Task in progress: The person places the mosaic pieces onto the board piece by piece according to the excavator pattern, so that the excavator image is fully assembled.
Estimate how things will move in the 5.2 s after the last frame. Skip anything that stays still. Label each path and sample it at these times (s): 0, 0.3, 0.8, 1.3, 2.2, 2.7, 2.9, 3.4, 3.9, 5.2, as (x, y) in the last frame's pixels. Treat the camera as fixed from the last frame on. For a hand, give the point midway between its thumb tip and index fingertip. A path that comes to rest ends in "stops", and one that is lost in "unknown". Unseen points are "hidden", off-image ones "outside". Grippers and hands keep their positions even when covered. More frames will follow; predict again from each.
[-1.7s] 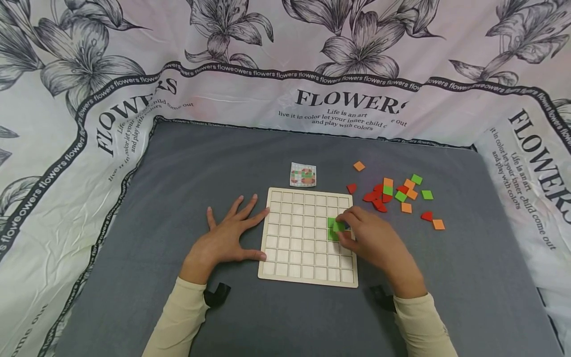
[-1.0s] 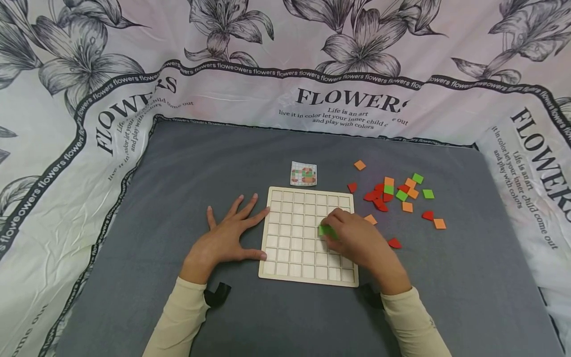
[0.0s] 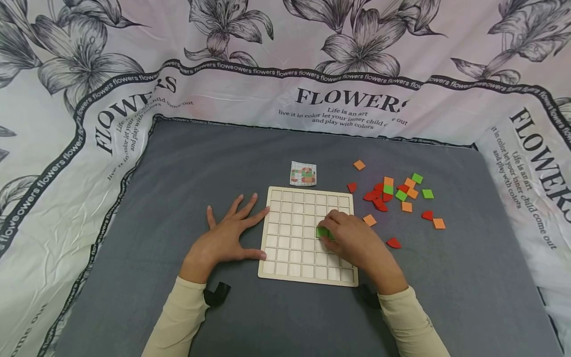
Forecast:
right hand: (326, 234) (325, 234) (325, 235) (325, 234) (328, 230) (349, 217) (362, 209) (398, 197) (416, 194) (404, 199)

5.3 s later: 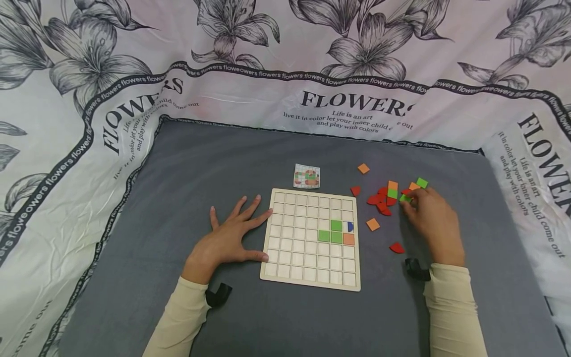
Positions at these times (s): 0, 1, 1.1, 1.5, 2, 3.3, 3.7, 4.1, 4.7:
green square tile: (405, 198) (405, 201) (405, 200) (404, 202) (390, 198) (335, 212) (325, 220) (318, 225) (313, 231)
right hand: (408, 202) (407, 203) (407, 203) (407, 205) (395, 202) (338, 213) (327, 220) (322, 226) (317, 230)

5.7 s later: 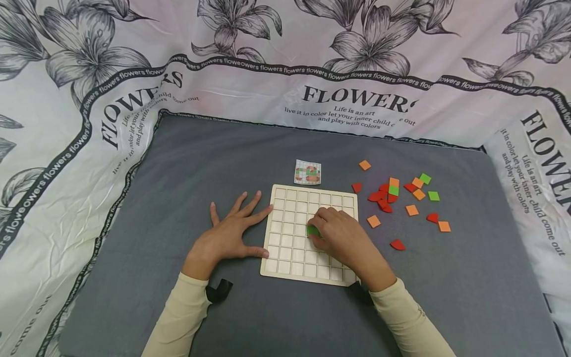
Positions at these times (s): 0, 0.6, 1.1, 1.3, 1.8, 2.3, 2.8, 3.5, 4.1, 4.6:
right hand: (316, 230) (316, 230) (316, 229) (319, 222) (346, 202) (387, 187) (400, 186) (401, 191) stops

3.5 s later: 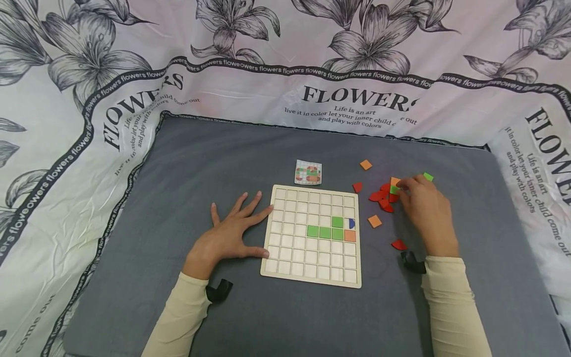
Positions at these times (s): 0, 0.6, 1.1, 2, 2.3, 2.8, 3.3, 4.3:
green square tile: (393, 189) (393, 188) (393, 187) (395, 190) (396, 188) (367, 191) (350, 197) (323, 213)
right hand: (402, 191) (399, 192) (399, 193) (402, 195) (401, 193) (375, 195) (358, 202) (330, 216)

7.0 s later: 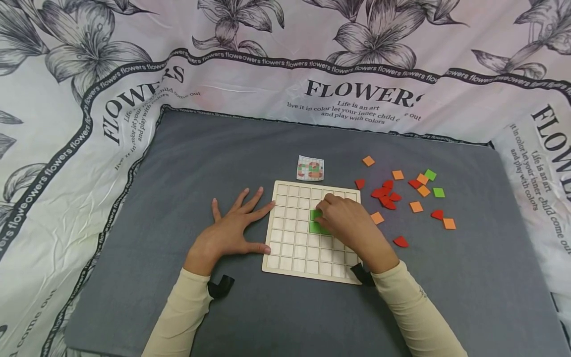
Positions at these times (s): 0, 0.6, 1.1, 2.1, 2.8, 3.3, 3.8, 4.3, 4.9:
red quarter-circle tile: (438, 214) (438, 214) (438, 214) (438, 214) (438, 214) (438, 214) (438, 215) (438, 214) (424, 208)
right hand: (322, 216) (323, 215) (337, 210) (400, 198) (444, 204) (443, 214) (439, 217) (441, 220) (429, 213)

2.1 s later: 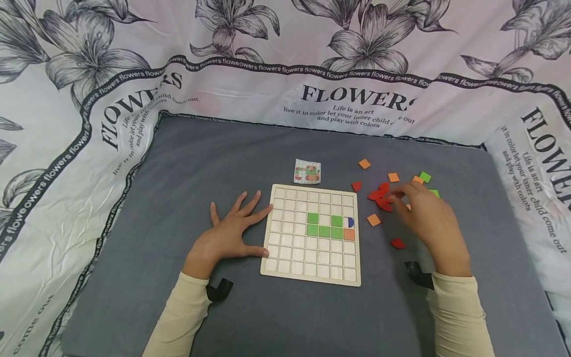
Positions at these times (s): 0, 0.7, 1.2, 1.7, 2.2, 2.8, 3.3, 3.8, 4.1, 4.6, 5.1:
red quarter-circle tile: (432, 215) (432, 215) (432, 215) (432, 216) (433, 215) (418, 209) (391, 204) (367, 202) (353, 204) (335, 211) (327, 216)
right hand: (395, 199) (439, 205) (438, 215) (435, 218) (436, 220) (424, 214) (400, 210) (376, 207) (362, 208) (346, 213) (335, 219)

